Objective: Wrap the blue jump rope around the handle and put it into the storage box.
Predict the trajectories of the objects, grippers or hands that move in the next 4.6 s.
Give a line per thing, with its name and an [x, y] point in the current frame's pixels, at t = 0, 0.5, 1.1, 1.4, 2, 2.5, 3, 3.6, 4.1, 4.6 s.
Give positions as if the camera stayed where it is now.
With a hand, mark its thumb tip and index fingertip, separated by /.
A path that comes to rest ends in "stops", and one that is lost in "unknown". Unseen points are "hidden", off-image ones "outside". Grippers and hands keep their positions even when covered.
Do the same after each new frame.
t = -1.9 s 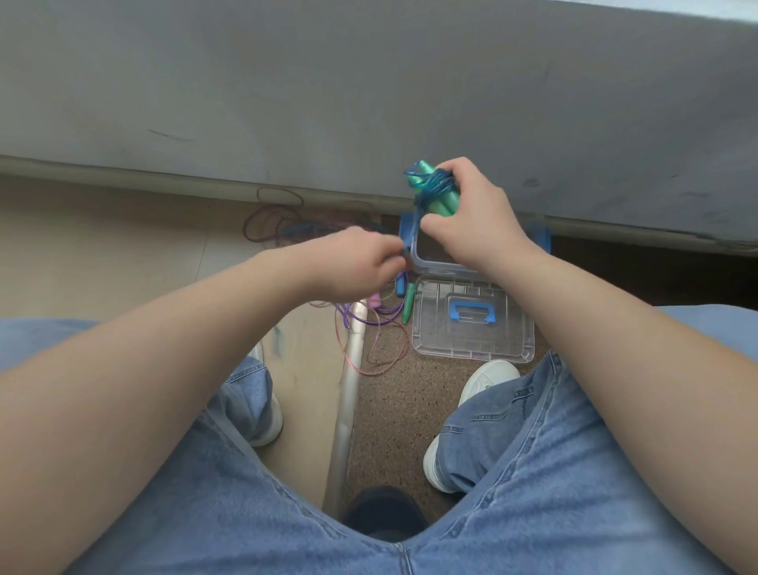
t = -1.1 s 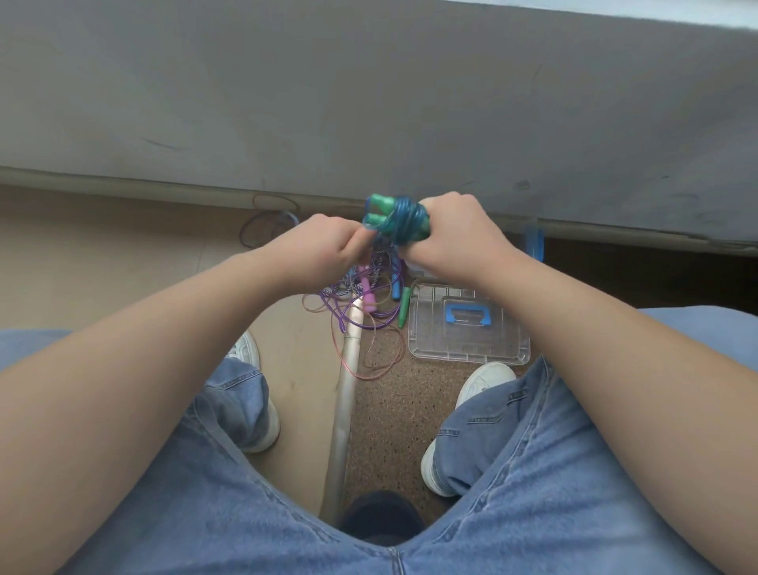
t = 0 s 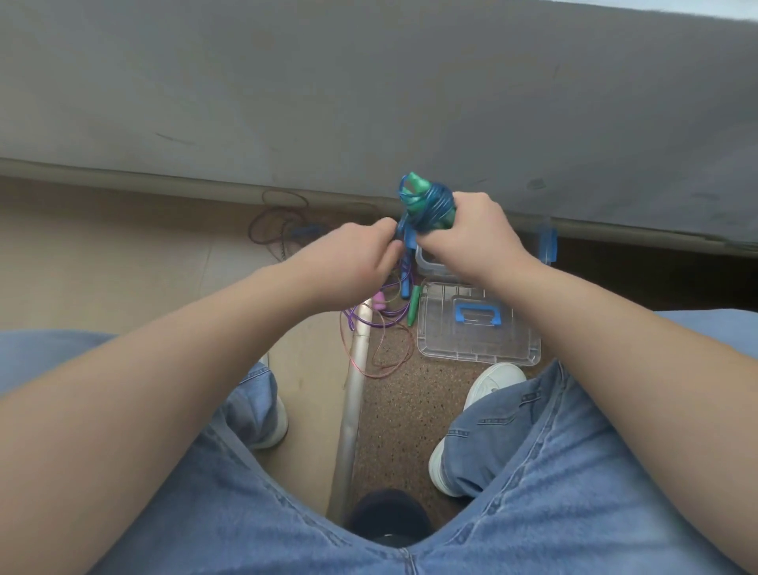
blue jump rope with green handles: [429, 205] [403, 262] [415, 224] [409, 224] [427, 196] [428, 206] [424, 233] [424, 198] [423, 200] [408, 208]
left hand: [399, 237]/[381, 252] [405, 223]/[411, 222] [386, 194]/[395, 216] [386, 210]/[395, 206] [395, 218]/[394, 214] [397, 218]/[399, 226] [411, 244]/[420, 254] [397, 203]/[377, 211] [384, 210]/[399, 191] [384, 201]/[371, 190]
right hand: [418, 231]/[438, 236] [407, 281]/[429, 272] [410, 238]/[416, 230] [397, 251]/[403, 222] [436, 196]/[428, 194] [441, 192]/[423, 197] [410, 217]/[400, 216] [423, 200]/[410, 188] [423, 202]/[408, 188] [409, 212]/[396, 196]

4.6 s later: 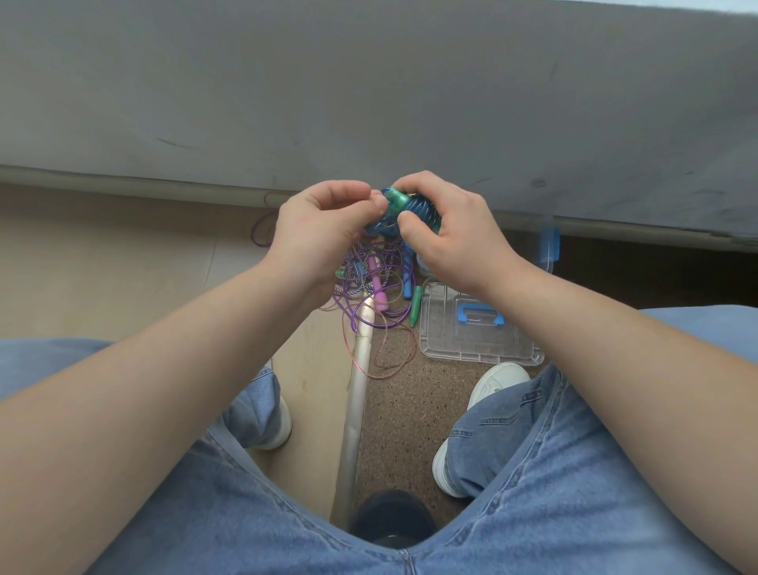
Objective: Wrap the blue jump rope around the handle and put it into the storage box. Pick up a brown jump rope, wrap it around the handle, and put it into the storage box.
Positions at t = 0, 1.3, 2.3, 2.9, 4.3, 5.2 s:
blue jump rope with green handles: [406, 209] [416, 218] [402, 234] [432, 223] [445, 228] [445, 228]
left hand: [383, 203]/[369, 192] [386, 204]/[399, 207] [377, 178]/[381, 184] [430, 219]/[440, 206] [345, 258]/[351, 250] [317, 244]/[311, 239]
right hand: [408, 213]/[394, 197] [410, 227]/[407, 201] [395, 248]/[403, 226] [441, 206]/[430, 203] [366, 242]/[364, 238] [355, 236]/[365, 230]

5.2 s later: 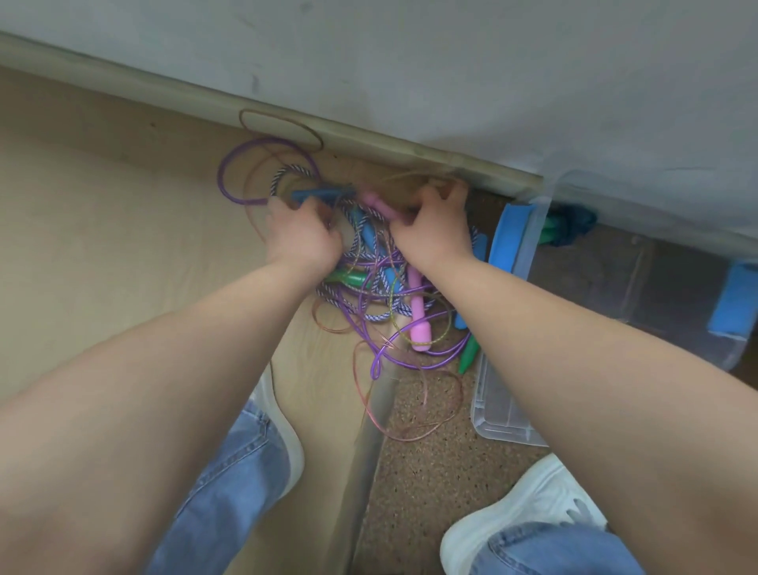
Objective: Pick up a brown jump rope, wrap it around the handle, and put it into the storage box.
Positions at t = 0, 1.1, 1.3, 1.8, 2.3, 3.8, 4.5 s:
brown jump rope with blue handles: [355, 213] [426, 283] [518, 475] hidden hidden hidden hidden
left hand: [329, 224]/[320, 209] [382, 237]/[418, 204] [451, 387]/[524, 300] unknown
right hand: [398, 221]/[415, 207] [427, 332]/[422, 343] [525, 364]/[512, 372] unknown

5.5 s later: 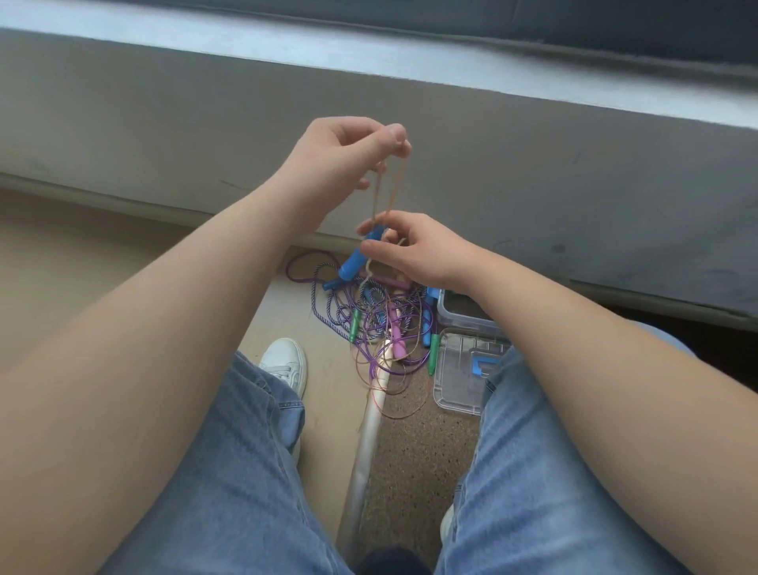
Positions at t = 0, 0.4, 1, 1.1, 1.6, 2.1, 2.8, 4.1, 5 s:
brown jump rope with blue handles: [370, 237] [401, 215] [405, 209] [402, 237] [431, 205] [460, 206] [410, 224] [369, 234] [414, 140]
left hand: [397, 128]/[405, 150] [382, 156]/[412, 221] [362, 221]/[374, 234] [378, 196]/[393, 206] [384, 178]/[405, 231] [365, 253]/[364, 257] [359, 166]/[372, 207] [355, 98]/[375, 118] [394, 196]/[376, 187]
right hand: [364, 240]/[360, 232] [410, 192]/[403, 194] [441, 215]/[423, 208] [410, 263]/[395, 231] [404, 187]/[403, 199] [451, 195]/[449, 203] [408, 195]/[404, 215] [363, 285]/[365, 288] [415, 93]/[411, 90]

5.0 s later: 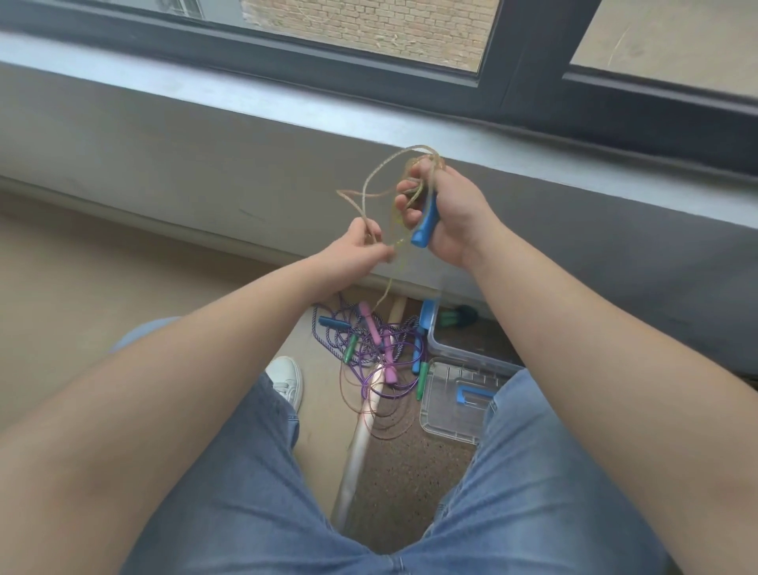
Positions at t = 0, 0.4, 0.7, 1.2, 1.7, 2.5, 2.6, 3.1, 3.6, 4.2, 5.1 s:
brown jump rope with blue handles: [415, 207] [412, 221] [381, 261] [401, 251] [418, 276] [408, 320] [413, 316] [419, 313] [406, 278] [418, 295] [436, 283]
left hand: [396, 248]/[382, 240] [363, 220]/[363, 216] [376, 181]/[365, 171] [345, 196]/[349, 211] [376, 268]/[384, 282] [349, 243]/[343, 260] [350, 244]/[332, 241] [398, 269]/[384, 293] [379, 232]/[371, 259] [430, 315]/[416, 317] [422, 297]/[393, 308]
right hand: [418, 173]/[415, 173] [424, 215]/[415, 204] [396, 320]/[376, 280] [385, 231]/[381, 236] [402, 255]/[393, 241] [386, 298]/[377, 297] [387, 293]/[379, 290] [400, 319]/[396, 312] [407, 289]/[407, 298] [427, 304]/[431, 302] [444, 292]/[454, 293]

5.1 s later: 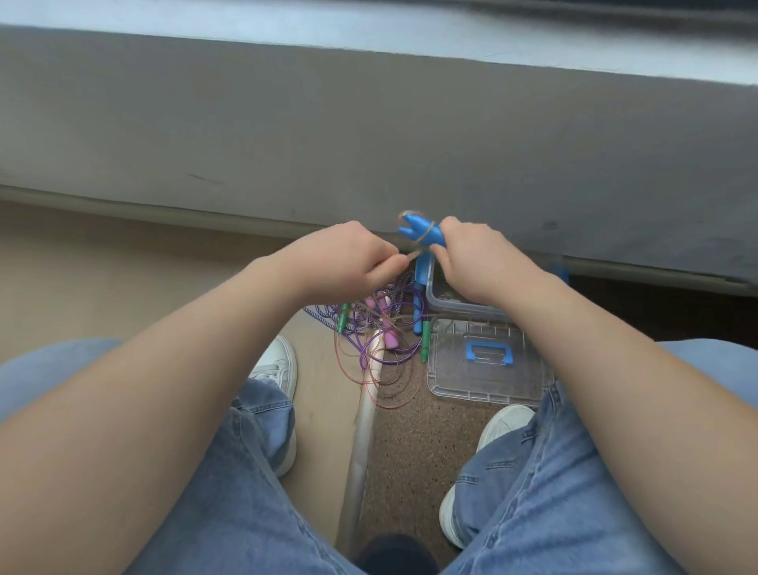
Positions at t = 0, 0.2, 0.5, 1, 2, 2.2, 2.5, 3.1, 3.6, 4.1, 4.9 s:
brown jump rope with blue handles: [423, 232] [378, 277] [385, 223] [374, 287] [356, 286] [391, 208] [400, 255] [414, 195] [368, 261] [395, 251] [400, 227]
left hand: [405, 254]/[370, 273] [394, 219]/[347, 239] [365, 228]/[359, 258] [391, 257]/[350, 265] [376, 228]/[326, 259] [359, 225]/[340, 261] [396, 254]/[355, 266] [376, 235]/[362, 259] [366, 218]/[331, 244] [397, 251]/[349, 259] [380, 249]/[362, 265]
right hand: [434, 243]/[448, 242] [392, 285]/[406, 283] [394, 247]/[400, 247] [386, 294]/[388, 286] [366, 301]/[379, 301] [391, 226]/[401, 238] [401, 270]/[418, 269] [408, 208]/[418, 225] [375, 278]/[380, 277] [396, 267]/[414, 264] [409, 237]/[421, 244]

